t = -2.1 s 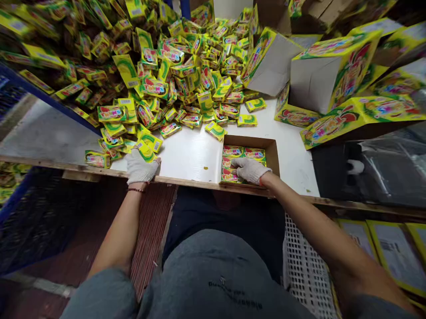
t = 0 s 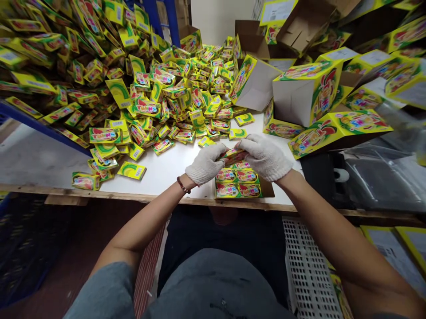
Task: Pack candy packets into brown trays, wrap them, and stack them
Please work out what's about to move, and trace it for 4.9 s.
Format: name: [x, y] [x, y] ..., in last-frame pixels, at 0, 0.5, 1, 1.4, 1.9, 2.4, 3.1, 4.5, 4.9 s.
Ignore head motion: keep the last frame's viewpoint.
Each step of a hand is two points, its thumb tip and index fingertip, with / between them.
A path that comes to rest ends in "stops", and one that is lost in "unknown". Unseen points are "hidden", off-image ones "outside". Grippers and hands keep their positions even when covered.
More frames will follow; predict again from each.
yellow candy packet: [233, 154] [224, 161] [228, 162] [228, 162] [228, 162] [228, 162] hidden hidden hidden
yellow candy packet: [164, 146] [164, 146] [166, 146] [233, 156] [250, 175] [249, 178] hidden hidden hidden
yellow candy packet: [105, 136] [105, 136] [105, 136] [105, 136] [105, 136] [155, 172] [236, 170] [228, 163] hidden
yellow candy packet: hidden hidden hidden hidden hidden hidden hidden [145, 141] [241, 144]
left hand: [223, 156]/[225, 154] [220, 165]/[222, 150] [173, 148]/[167, 147] [218, 169]/[226, 148] [236, 176]/[233, 178] [152, 179]/[153, 169] [225, 177]/[235, 154] [168, 160]/[155, 156] [231, 142]/[238, 152]
right hand: [242, 154]/[233, 149] [230, 165]/[230, 159] [230, 169]/[230, 163] [239, 156]/[234, 154] [253, 185]/[250, 184] [252, 192]/[247, 186] unknown

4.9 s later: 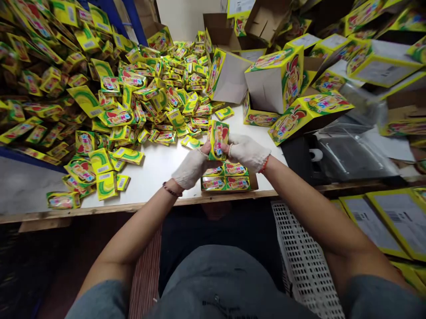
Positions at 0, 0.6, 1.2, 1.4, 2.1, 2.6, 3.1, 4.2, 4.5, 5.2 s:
yellow candy packet: [218, 140] hidden hidden hidden [237, 156] [237, 156] hidden hidden hidden hidden
yellow candy packet: hidden hidden hidden hidden hidden [182, 166] [181, 159] [213, 160] [218, 158] [210, 167]
yellow candy packet: hidden hidden hidden hidden hidden [189, 177] [187, 178] [183, 177] [182, 177] [207, 150]
left hand: [206, 140]/[217, 148] [214, 174]/[210, 174] [241, 173]/[242, 160] [242, 175]/[242, 160] [176, 145]/[166, 127] [183, 176]/[180, 165] [183, 161]/[180, 163] [204, 172]/[204, 153] [187, 183]/[184, 164] [194, 140]/[195, 157]

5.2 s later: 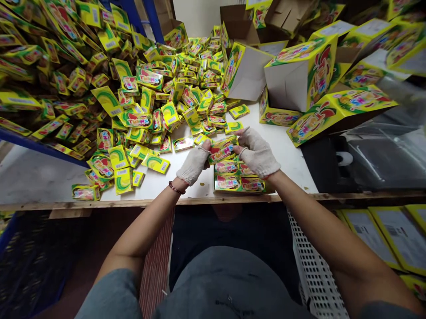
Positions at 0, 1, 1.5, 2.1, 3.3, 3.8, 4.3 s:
yellow candy packet: [183, 144] [193, 150] [221, 163] [242, 174] [228, 185] stops
yellow candy packet: [156, 163] [156, 163] [156, 163] [160, 166] [214, 160] [235, 159] [225, 171]
yellow candy packet: [140, 152] [140, 152] [140, 152] [140, 152] [140, 152] [151, 150] hidden
left hand: [211, 139]/[210, 155] [195, 154]/[191, 150] [220, 170]/[216, 156] [159, 172]/[161, 161] [211, 156]/[213, 160] [164, 162]/[167, 153] unknown
right hand: [232, 149]/[233, 136] [225, 162]/[219, 158] [232, 148]/[226, 149] [242, 160]/[232, 160] [233, 171]/[227, 160] [239, 156]/[238, 154] [230, 160]/[229, 156]

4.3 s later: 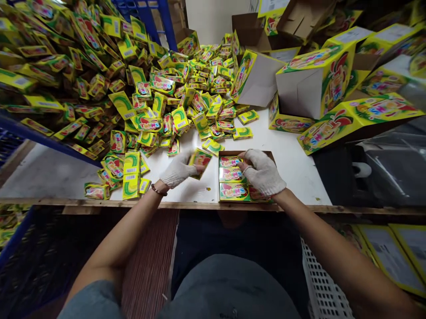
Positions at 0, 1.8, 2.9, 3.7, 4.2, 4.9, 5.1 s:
yellow candy packet: [132, 164] [222, 170] hidden hidden hidden hidden hidden
yellow candy packet: [130, 186] [130, 186] [143, 187] [244, 174] [254, 176] hidden hidden
yellow candy packet: hidden [142, 163] [142, 163] [158, 157] [192, 153] [240, 147] [237, 156]

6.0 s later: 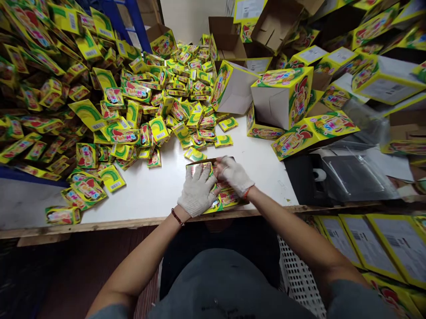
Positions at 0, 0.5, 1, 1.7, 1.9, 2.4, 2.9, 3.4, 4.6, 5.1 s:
yellow candy packet: [223, 140] [223, 147] [242, 167] [228, 190] [229, 194] [232, 201] stops
yellow candy packet: [206, 135] [206, 135] [206, 135] [206, 135] [206, 135] [206, 135] [220, 137] [228, 184] stops
yellow candy packet: hidden hidden hidden hidden hidden hidden hidden [210, 137] [228, 165] [226, 172]
left hand: [219, 188]/[217, 173] [218, 191]/[218, 175] [236, 163]/[234, 159] [224, 210]/[226, 195] [224, 210]/[226, 194] [220, 215]/[220, 199] [220, 201]/[221, 184] [210, 182]/[212, 173] [225, 161]/[220, 158] [210, 178]/[209, 166]
right hand: [217, 162]/[213, 159] [221, 153]/[218, 138] [244, 174]/[239, 154] [231, 196]/[227, 194] [232, 199]/[224, 193] [223, 173]/[220, 174] [219, 147]/[222, 141] [228, 187]/[221, 185] [231, 170]/[225, 155] [226, 175]/[222, 170]

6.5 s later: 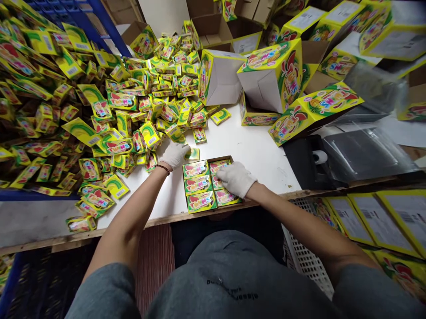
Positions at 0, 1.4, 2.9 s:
yellow candy packet: hidden [193, 153] [196, 168]
left hand: [187, 159]/[189, 154] [178, 156]/[174, 155] [137, 146]/[126, 152]
right hand: [223, 180]/[220, 179] [228, 193]/[224, 189] [224, 180]/[223, 179]

